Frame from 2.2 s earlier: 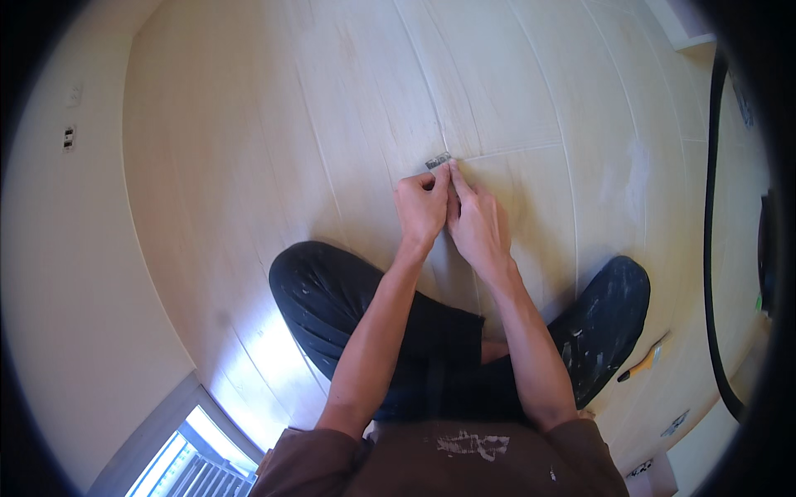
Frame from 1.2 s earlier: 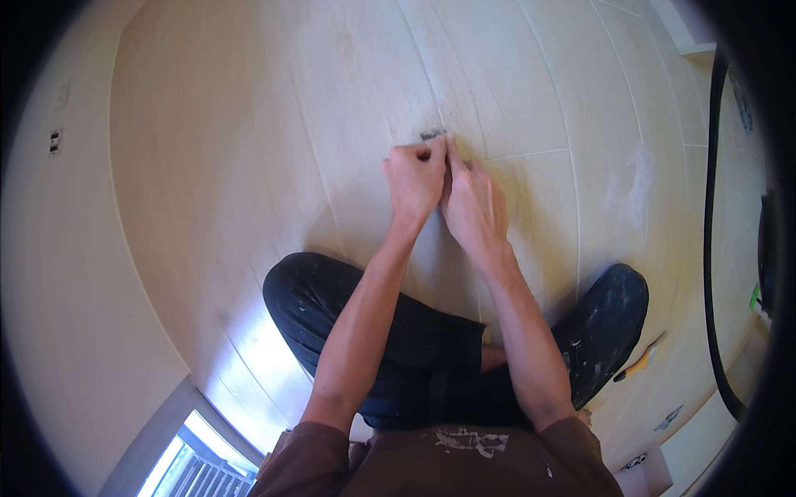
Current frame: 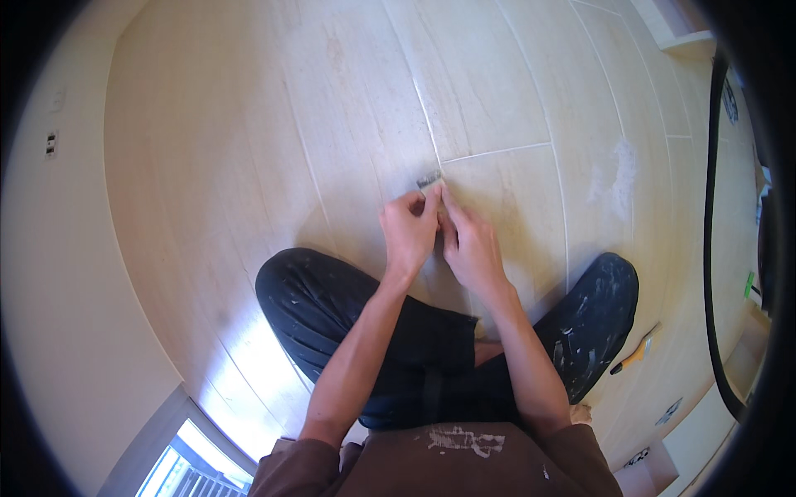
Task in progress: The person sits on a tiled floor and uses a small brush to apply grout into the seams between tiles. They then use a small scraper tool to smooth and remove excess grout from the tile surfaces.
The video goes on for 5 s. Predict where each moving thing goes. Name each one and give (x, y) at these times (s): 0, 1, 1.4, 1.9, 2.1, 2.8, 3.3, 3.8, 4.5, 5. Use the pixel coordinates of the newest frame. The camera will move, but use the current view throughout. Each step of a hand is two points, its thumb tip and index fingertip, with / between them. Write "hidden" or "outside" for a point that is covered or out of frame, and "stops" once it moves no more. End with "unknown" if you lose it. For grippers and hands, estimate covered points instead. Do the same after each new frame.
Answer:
small scraper with beige handle: (433, 189) (454, 194) (483, 155) (484, 155) (482, 155) (488, 157) (475, 160) (469, 175) (460, 198) (455, 195)
left hand: (436, 181)/(433, 203) (459, 193)/(458, 214) (397, 138)/(388, 139) (384, 111)/(376, 114) (383, 111)/(376, 114) (392, 112)/(382, 115) (386, 104)/(377, 110) (390, 112)/(385, 117) (398, 115)/(391, 119) (402, 114)/(394, 117)
right hand: (440, 214)/(441, 180) (465, 212)/(461, 188) (481, 162)/(494, 158) (477, 161)/(495, 154) (478, 161)/(502, 157) (481, 166)/(496, 153) (471, 167)/(489, 153) (489, 180)/(485, 161) (461, 223)/(462, 189) (461, 219)/(463, 183)

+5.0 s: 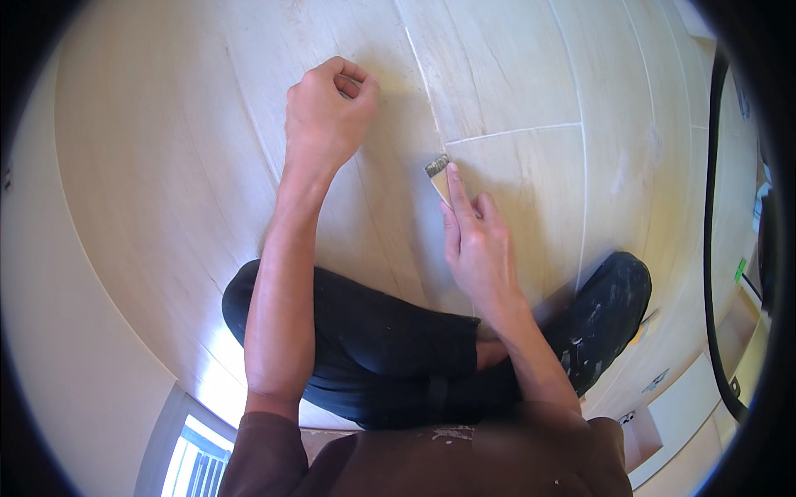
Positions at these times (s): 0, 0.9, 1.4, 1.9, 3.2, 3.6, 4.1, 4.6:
small scraper with beige handle: (442, 181) (452, 177) (453, 178) (451, 177) (446, 172) (445, 177) (444, 158) (447, 151)
left hand: (370, 83)/(361, 85) (381, 84)/(369, 83) (382, 88)/(372, 87) (379, 92)/(372, 89) (389, 84)/(373, 76) (391, 86)/(376, 79) (391, 84)/(377, 78) (391, 74)/(382, 71)
right hand: (449, 209)/(452, 167) (454, 208)/(460, 166) (452, 208)/(461, 169) (449, 206)/(457, 168) (444, 199)/(456, 155) (447, 202)/(457, 161) (447, 194)/(456, 154) (451, 174)/(458, 134)

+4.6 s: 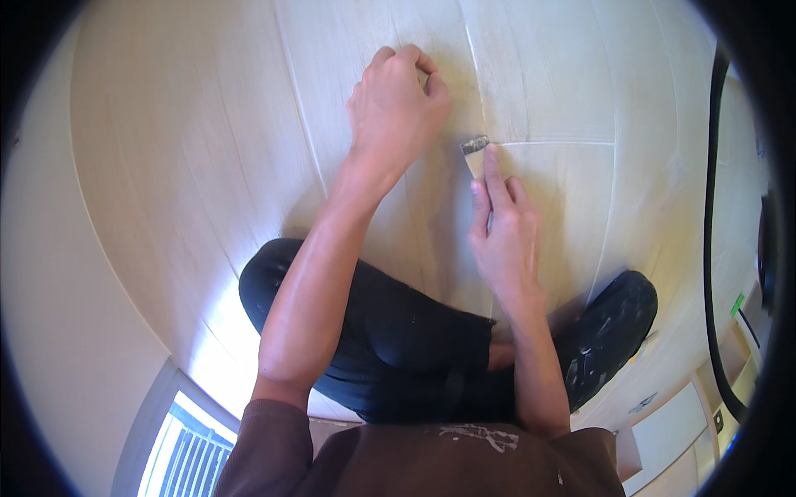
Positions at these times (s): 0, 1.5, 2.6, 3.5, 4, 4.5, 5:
small scraper with beige handle: (476, 162) (465, 66) (439, 10) (452, 31) outside (448, 8) outside
left hand: (430, 76)/(419, 71) (398, 57)/(400, 48) (380, 58)/(379, 53) (376, 52)/(374, 49) (380, 61)/(377, 53) (398, 59)/(394, 51) (388, 71)/(382, 59)
right hand: (478, 185)/(489, 146) (465, 78)/(479, 53) (448, 39)/(463, 20) (451, 28)/(466, 12) (450, 12)/outside outside outside

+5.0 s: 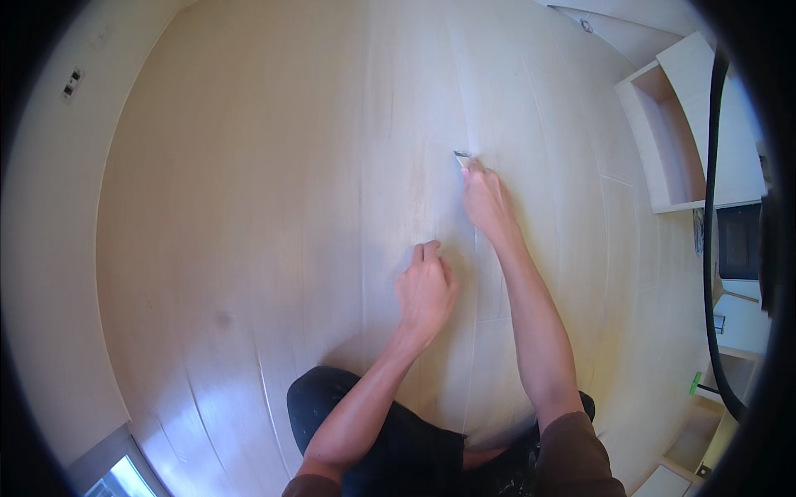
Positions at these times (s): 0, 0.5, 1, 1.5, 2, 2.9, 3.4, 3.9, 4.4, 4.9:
small scraper with beige handle: (464, 162) (468, 192) (498, 234) (474, 331) (476, 323) (477, 243) (477, 192) (474, 160) (472, 144) (564, 322)
left hand: (443, 256)/(438, 244) (436, 255)/(432, 241) (435, 249)/(432, 235) (430, 242)/(430, 231) (436, 251)/(436, 239) (432, 244)/(432, 230) (433, 242)/(431, 231) (435, 246)/(434, 231) (437, 245)/(436, 234) (423, 238)/(424, 229)
right hand: (474, 188)/(480, 179) (468, 185)/(475, 174) (498, 249)/(506, 230) (474, 351)/(482, 326) (476, 343)/(482, 320) (480, 263)/(486, 246) (482, 207)/(485, 195) (479, 172)/(481, 165) (474, 154)/(477, 150) (564, 329)/(568, 314)

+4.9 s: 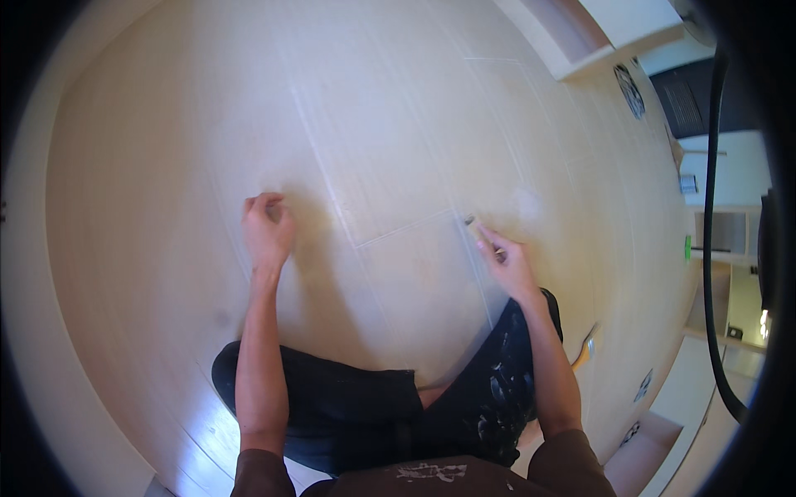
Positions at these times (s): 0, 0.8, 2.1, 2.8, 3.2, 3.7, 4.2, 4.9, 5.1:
small scraper with beige handle: (476, 231) (462, 232) (457, 223) (449, 195) (444, 173) (438, 194) (443, 207) (435, 193) (431, 178)
left hand: (278, 207)/(277, 198) (270, 221)/(271, 213) (269, 220)/(268, 212) (272, 225)/(272, 217) (272, 221)/(271, 214) (265, 235)/(265, 228) (267, 236)/(266, 228) (263, 230)/(263, 224) (262, 224)/(262, 217)
right hand: (479, 240)/(480, 221) (468, 244)/(468, 227) (466, 238)/(465, 221) (459, 214)/(457, 201) (452, 187)/(450, 175) (447, 207)/(447, 194) (450, 219)/(450, 205) (441, 202)/(441, 187) (440, 195)/(442, 181)

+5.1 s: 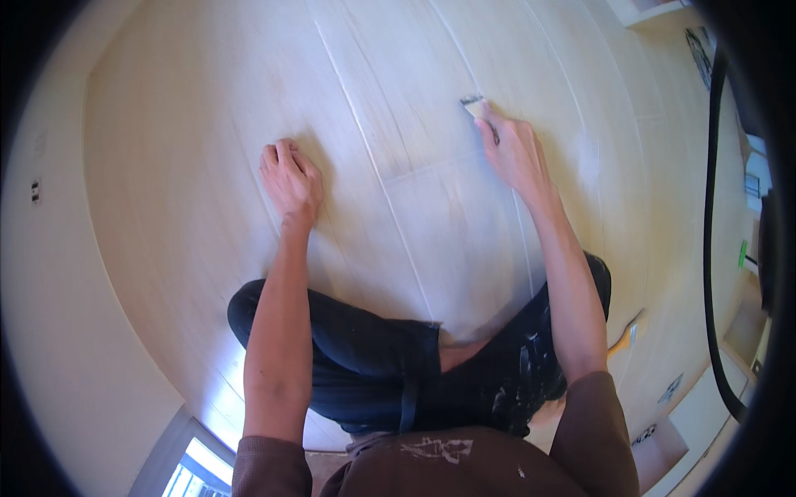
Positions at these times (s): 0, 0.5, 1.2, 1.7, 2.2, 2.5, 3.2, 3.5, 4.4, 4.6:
small scraper with beige handle: (476, 109) (484, 131) (469, 97) (476, 111) (473, 99) (457, 67) (460, 74) (437, 32) (435, 23) (427, 8)
right hand: (486, 128)/(489, 114) (485, 140)/(490, 125) (478, 111)/(479, 105) (485, 123)/(488, 114) (482, 111)/(487, 107) (464, 78)/(467, 69) (470, 83)/(471, 77) (445, 37)/(451, 38) (440, 31)/(448, 28) (435, 18)/(441, 15)

